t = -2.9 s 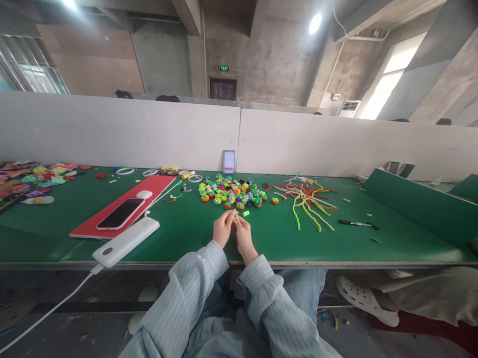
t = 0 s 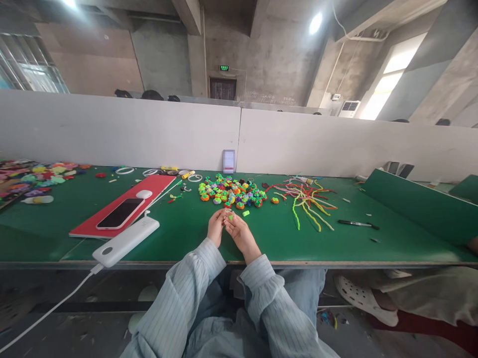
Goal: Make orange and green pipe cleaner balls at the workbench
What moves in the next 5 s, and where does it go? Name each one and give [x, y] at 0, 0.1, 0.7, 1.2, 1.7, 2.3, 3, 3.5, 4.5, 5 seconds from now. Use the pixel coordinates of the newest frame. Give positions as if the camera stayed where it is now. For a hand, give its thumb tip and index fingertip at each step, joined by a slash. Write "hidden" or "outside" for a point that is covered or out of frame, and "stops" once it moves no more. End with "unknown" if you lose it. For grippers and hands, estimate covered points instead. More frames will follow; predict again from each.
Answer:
small lime green pipe cleaner coil: [231, 218] [231, 218] [230, 218] [231, 218] [231, 220] [234, 225] [246, 226] [253, 213] [250, 216] [250, 216]
short pale winding stick: [226, 216] [226, 216] [226, 216] [228, 215] [228, 216] [230, 219] [210, 223] [212, 222] hidden hidden
left hand: [227, 211]/[228, 210] [227, 211]/[229, 211] [227, 212]/[229, 210] [228, 211]/[231, 210] [229, 211]/[230, 212] [231, 212]/[231, 214] [206, 214]/[203, 212] [213, 225]/[216, 219] [217, 221]/[222, 217] [219, 221]/[218, 219]
right hand: [232, 216]/[229, 214] [232, 216]/[229, 213] [231, 218]/[230, 215] [232, 219]/[232, 216] [232, 219]/[232, 218] [236, 225]/[236, 226] [247, 224]/[247, 227] [252, 214]/[252, 214] [244, 220]/[252, 210] [287, 214]/[289, 210]

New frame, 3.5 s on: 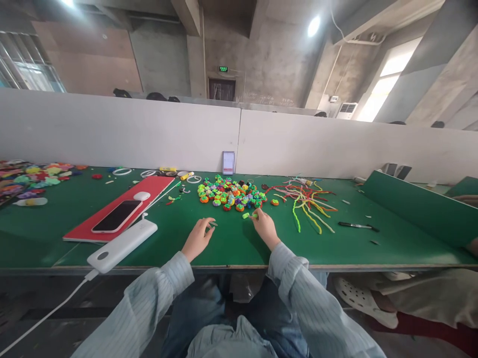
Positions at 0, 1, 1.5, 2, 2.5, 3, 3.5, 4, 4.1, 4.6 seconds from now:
long lime green pipe cleaner: [295, 214] [295, 214] [295, 214] [295, 203] [274, 194] [226, 209] [216, 222] [221, 252] [222, 253] [225, 263]
left hand: [213, 228]/[215, 221] [217, 223]/[222, 219] [219, 224]/[218, 221] [218, 223]/[215, 225] [218, 218]/[218, 225] [238, 213]/[238, 217] [214, 207]/[218, 206] [236, 218]/[238, 225] [238, 221]/[239, 228] [247, 238]/[239, 243]
right hand: [252, 217]/[252, 216] [244, 223]/[252, 212] [287, 216]/[289, 212] [287, 218]/[289, 213] [265, 221]/[265, 210] [234, 227]/[229, 222] [232, 233]/[226, 233] [246, 219]/[240, 221] [247, 219]/[240, 221] [246, 220]/[242, 224]

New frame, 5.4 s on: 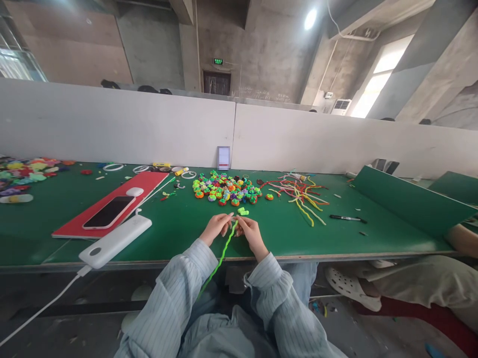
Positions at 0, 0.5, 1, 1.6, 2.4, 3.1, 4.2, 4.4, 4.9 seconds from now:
long lime green pipe cleaner: [223, 257] [223, 257] [224, 260] [219, 256] [214, 244] [205, 257] [241, 233] [218, 290] [213, 280]
short pale winding stick: [234, 218] [233, 220] [232, 218] [237, 233] [224, 231] [229, 232] [235, 224] [240, 240] [238, 259]
left hand: [233, 214]/[230, 226] [232, 213]/[230, 225] [230, 211]/[230, 222] [240, 228]/[241, 226] [232, 218]/[232, 215] [224, 220]/[226, 220] [241, 240]/[231, 236] [243, 241]/[233, 236] [227, 238]/[226, 234]
right hand: [238, 216]/[233, 221] [236, 217]/[234, 225] [235, 217]/[234, 226] [245, 215]/[239, 217] [231, 228]/[229, 235] [227, 232]/[229, 230] [244, 220]/[240, 228] [249, 225]/[245, 234] [238, 242]/[235, 255]

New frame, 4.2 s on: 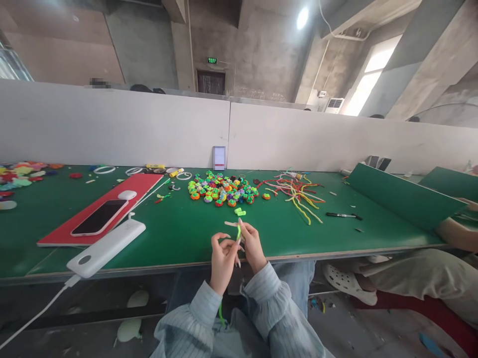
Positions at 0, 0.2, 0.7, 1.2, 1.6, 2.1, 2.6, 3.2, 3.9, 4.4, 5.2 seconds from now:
long lime green pipe cleaner: [238, 234] [216, 293] [210, 284] [208, 281] [226, 277] [214, 282] [212, 280] [218, 291] [216, 302] [216, 287] [238, 243]
short pale winding stick: [232, 225] [237, 242] [236, 261] [228, 248] [233, 238] [233, 257] [230, 255] [231, 239] [234, 237] [236, 253] [233, 244]
left hand: [238, 241]/[228, 237] [240, 242]/[230, 237] [224, 240]/[222, 235] [226, 239]/[220, 237] [243, 247]/[233, 239] [230, 247]/[229, 237] [227, 242]/[222, 236] [236, 244]/[230, 238] [241, 248]/[230, 228] [233, 244]/[234, 234] [238, 249]/[231, 228]
right hand: [240, 221]/[237, 229] [246, 226]/[242, 235] [235, 243]/[233, 257] [231, 241]/[230, 243] [244, 228]/[240, 236] [240, 236]/[237, 249] [234, 241]/[234, 249] [235, 240]/[232, 247] [246, 230]/[247, 247] [247, 239]/[249, 259] [241, 236]/[246, 252]

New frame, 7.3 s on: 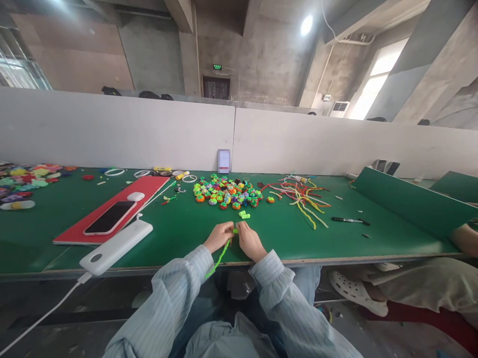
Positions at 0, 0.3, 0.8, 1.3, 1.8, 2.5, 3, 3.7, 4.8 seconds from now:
right hand: [237, 227]/[235, 231] [238, 225]/[238, 232] [239, 221]/[242, 235] [242, 223]/[242, 231] [238, 226]/[238, 232] [238, 224]/[247, 239] [240, 224]/[242, 234] [235, 229]/[241, 239] [240, 222]/[245, 242]

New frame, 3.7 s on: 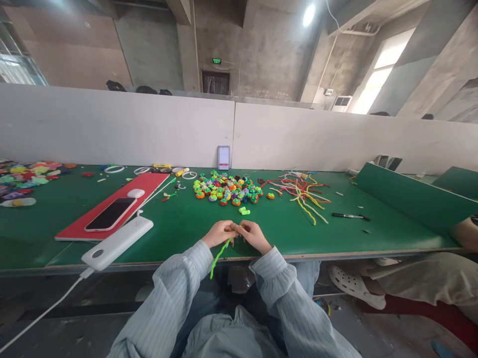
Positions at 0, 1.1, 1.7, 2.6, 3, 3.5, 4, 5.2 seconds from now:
long lime green pipe cleaner: [223, 250] [226, 247] [226, 248] [230, 247] [231, 248] [234, 249] [233, 249] [241, 248]

